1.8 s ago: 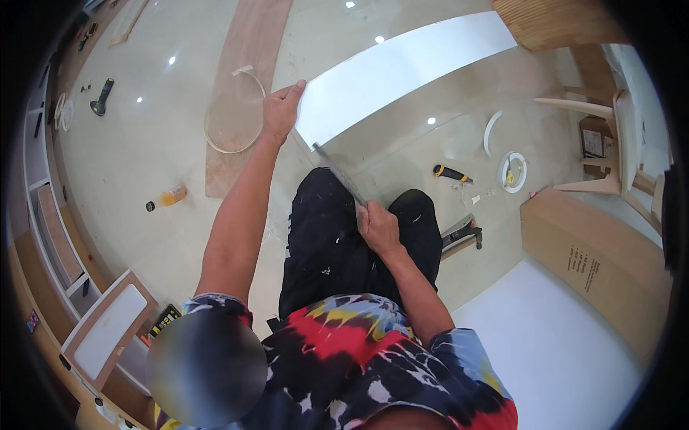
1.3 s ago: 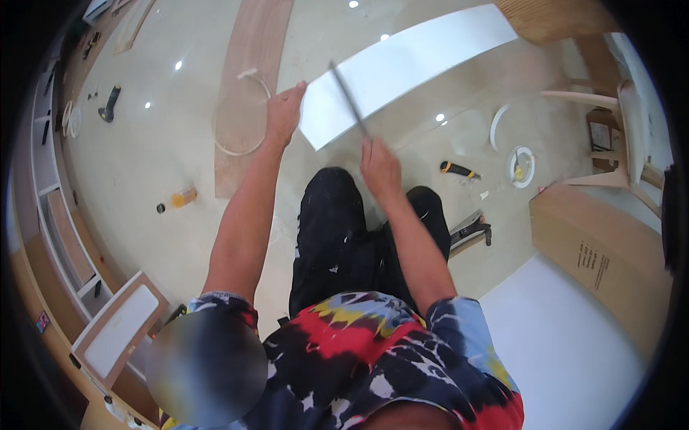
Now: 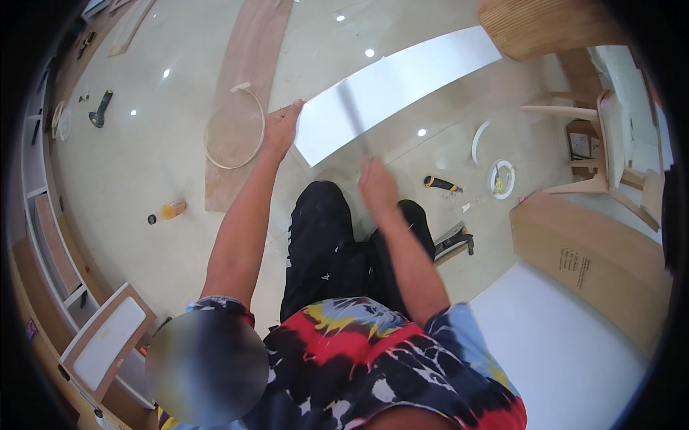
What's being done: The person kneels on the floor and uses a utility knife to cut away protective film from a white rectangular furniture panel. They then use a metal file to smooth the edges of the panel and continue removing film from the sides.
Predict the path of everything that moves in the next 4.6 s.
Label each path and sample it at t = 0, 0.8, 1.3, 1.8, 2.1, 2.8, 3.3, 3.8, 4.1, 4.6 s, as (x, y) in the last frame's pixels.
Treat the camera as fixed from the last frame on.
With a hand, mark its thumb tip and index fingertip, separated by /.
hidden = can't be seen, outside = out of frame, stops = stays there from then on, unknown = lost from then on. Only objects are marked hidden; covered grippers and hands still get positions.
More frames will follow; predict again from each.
metal file with red and black handle: (358, 131) (444, 139) (441, 177) (404, 86) (371, 147) (367, 149) (361, 167) (393, 115) (361, 149) (390, 115)
left hand: (299, 103)/(304, 110) (327, 147)/(314, 112) (425, 99)/(421, 78) (339, 93)/(313, 96) (336, 92)/(315, 95) (329, 92)/(313, 93) (325, 92)/(315, 94) (320, 88)/(312, 85) (317, 87)/(306, 76) (351, 117)/(341, 86)
right hand: (357, 170)/(364, 178) (431, 147)/(423, 158) (429, 198)/(422, 205) (397, 124)/(400, 133) (383, 161)/(389, 166) (379, 168)/(383, 173) (376, 179)/(380, 187) (384, 162)/(387, 170) (379, 166)/(385, 175) (407, 143)/(410, 151)

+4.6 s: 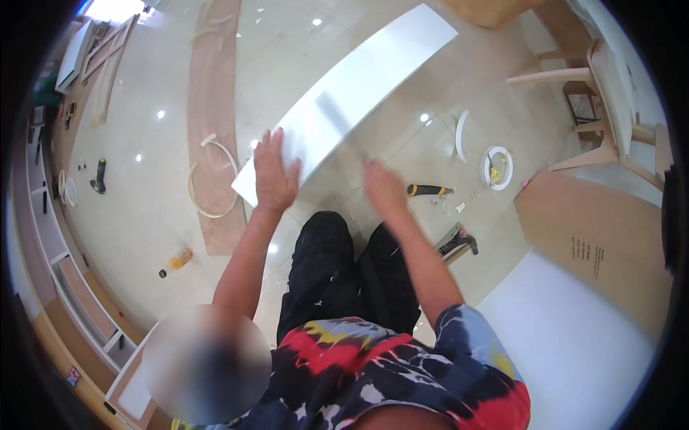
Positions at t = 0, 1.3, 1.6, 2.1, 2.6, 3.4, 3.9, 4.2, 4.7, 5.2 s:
metal file with red and black handle: (349, 138) (375, 183) (344, 195) (355, 176) (374, 117) (373, 121) (410, 100) (317, 186) (446, 186) (380, 154)
white rectangular furniture panel: (336, 99) (333, 112) (326, 118) (330, 114) (330, 114) (330, 115) (331, 116) (327, 113) (333, 108) (339, 106)
left hand: (299, 159)/(280, 131) (299, 163)/(296, 135) (292, 119)/(275, 117) (307, 122)/(283, 119) (308, 121)/(284, 119) (297, 119)/(283, 118) (265, 126)/(254, 113) (271, 148)/(250, 128) (383, 123)/(379, 88) (346, 85)/(324, 78)
right hand: (371, 164)/(379, 170) (380, 210)/(374, 208) (357, 212)/(362, 209) (367, 183)/(375, 186) (382, 151)/(388, 159) (384, 145)/(391, 155) (392, 142)/(395, 149) (343, 204)/(348, 203) (440, 195)/(422, 204) (392, 175)/(393, 179)

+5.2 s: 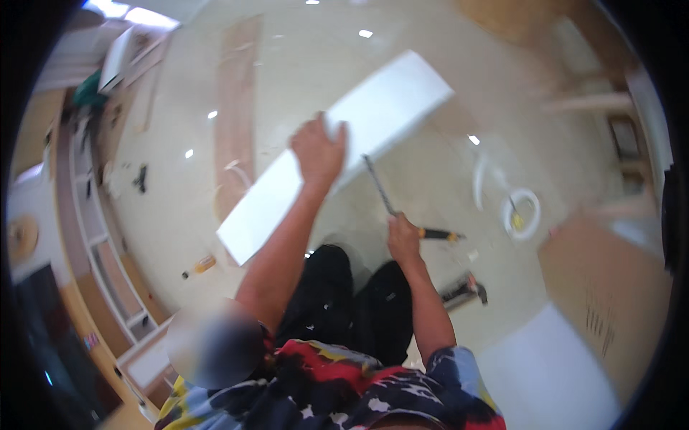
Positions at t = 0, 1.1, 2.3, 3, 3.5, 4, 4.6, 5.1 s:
metal file with red and black handle: (383, 196) (431, 123) (407, 265) (425, 212) (420, 180) (408, 170) (395, 170) (402, 169)
white rectangular furniture panel: (334, 148) (314, 164) (316, 164) stops
left hand: (343, 126)/(323, 117) (357, 125)/(332, 112) (359, 123)/(337, 112) stops
right hand: (392, 219)/(395, 222) (430, 154)/(428, 163) (415, 281)/(418, 277) (419, 231)/(421, 227) (420, 202)/(416, 205) (408, 194)/(407, 200) (400, 191)/(400, 193) (401, 192)/(400, 198)

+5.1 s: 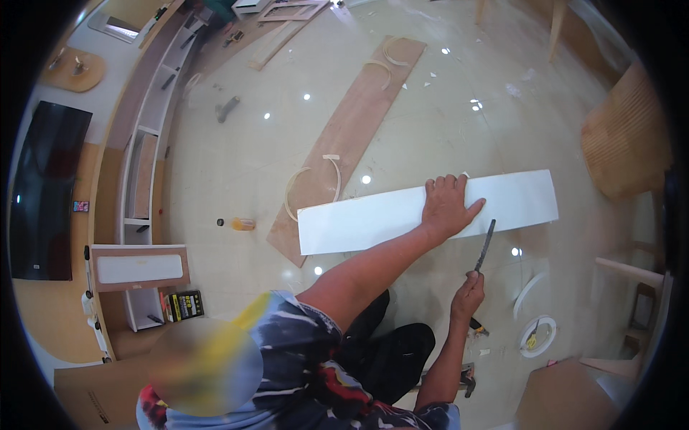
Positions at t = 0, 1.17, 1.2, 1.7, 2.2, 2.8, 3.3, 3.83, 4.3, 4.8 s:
metal file with red and black handle: (483, 254) (461, 261) (463, 261) (471, 252) (515, 222) (452, 252) (474, 292) (440, 308) (390, 314) (456, 316)
white rectangular furniture panel: (428, 212) (437, 211) (440, 213) (443, 206) (443, 207) (437, 210) (428, 214) stops
left hand: (479, 201)/(464, 182) (474, 203)/(454, 178) (475, 204)/(455, 178) (473, 197)/(457, 175) (469, 193)/(458, 177) (457, 183)/(451, 164) (477, 237)/(494, 213) (446, 317)/(445, 292) (420, 314)/(429, 312) (390, 219)/(387, 196)
right hand: (474, 272)/(467, 276) (459, 279)/(458, 285) (461, 276)/(460, 283) (473, 265)/(472, 275) (497, 250)/(492, 261) (456, 270)/(455, 281) (470, 304)/(466, 312) (437, 327)/(422, 335) (368, 347)/(369, 340) (439, 330)/(430, 334)

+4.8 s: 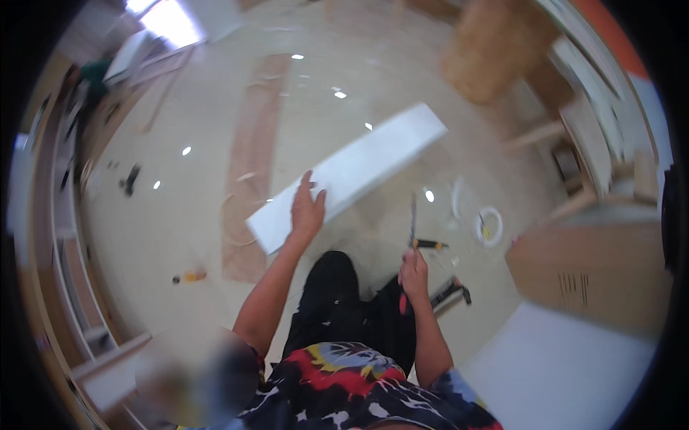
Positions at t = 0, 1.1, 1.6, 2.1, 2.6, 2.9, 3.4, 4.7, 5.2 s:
metal file with red and black handle: (412, 234) (436, 146) (438, 141) (429, 158) (444, 131) (437, 145) (432, 150) (458, 134) (449, 125)
white rectangular furniture panel: (347, 175) (373, 159) stops
left hand: (321, 189)/(310, 173) (394, 143)/(370, 128) (389, 148)/(365, 134) (387, 147)/(364, 131) (387, 149)/(364, 133) (390, 146)/(367, 132) (391, 148)/(367, 134) (391, 149)/(369, 135) (384, 148)/(365, 136)
right hand: (407, 252)/(402, 261) (429, 170)/(430, 177) (433, 167)/(434, 174) (426, 169)/(429, 177) (434, 155)/(436, 163) (433, 162)/(436, 170) (428, 173)/(429, 183) (446, 149)/(445, 157) (434, 141)/(435, 144)

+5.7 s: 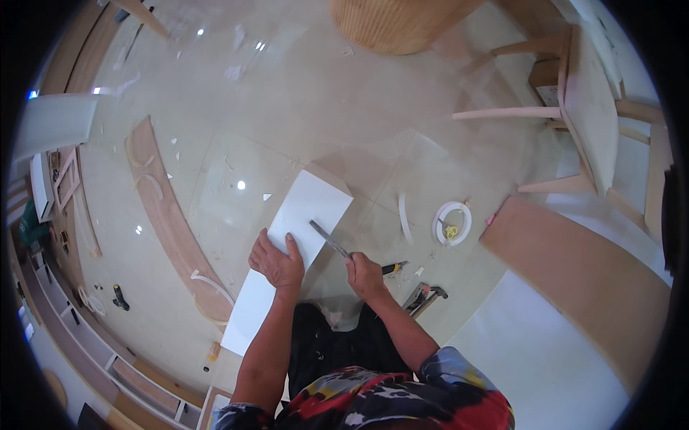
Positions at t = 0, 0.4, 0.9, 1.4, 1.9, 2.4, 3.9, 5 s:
metal file with red and black handle: (337, 246) (333, 258) (329, 249) (398, 298) (413, 329) (424, 334) hidden hidden
black and yellow utility knife: (392, 268) (392, 268) (392, 268) (392, 268) (392, 268) (392, 268) (370, 178) (370, 176)
white rectangular furniture panel: (285, 256) (282, 255) (275, 262) (260, 265) (260, 265) (260, 265) (296, 242) (294, 245)
left hand: (288, 237)/(262, 230) (288, 239)/(264, 231) (285, 236)/(261, 222) (263, 313)/(252, 303) (245, 334)/(235, 328) (237, 318)/(241, 300) (269, 303)/(250, 291) (269, 302)/(251, 290)
right hand: (348, 255)/(353, 255) (345, 262)/(352, 265) (345, 254)/(352, 256) (401, 299)/(404, 299) (405, 328)/(406, 329) (404, 294)/(404, 292) (375, 138)/(376, 131) (359, 163)/(362, 158)

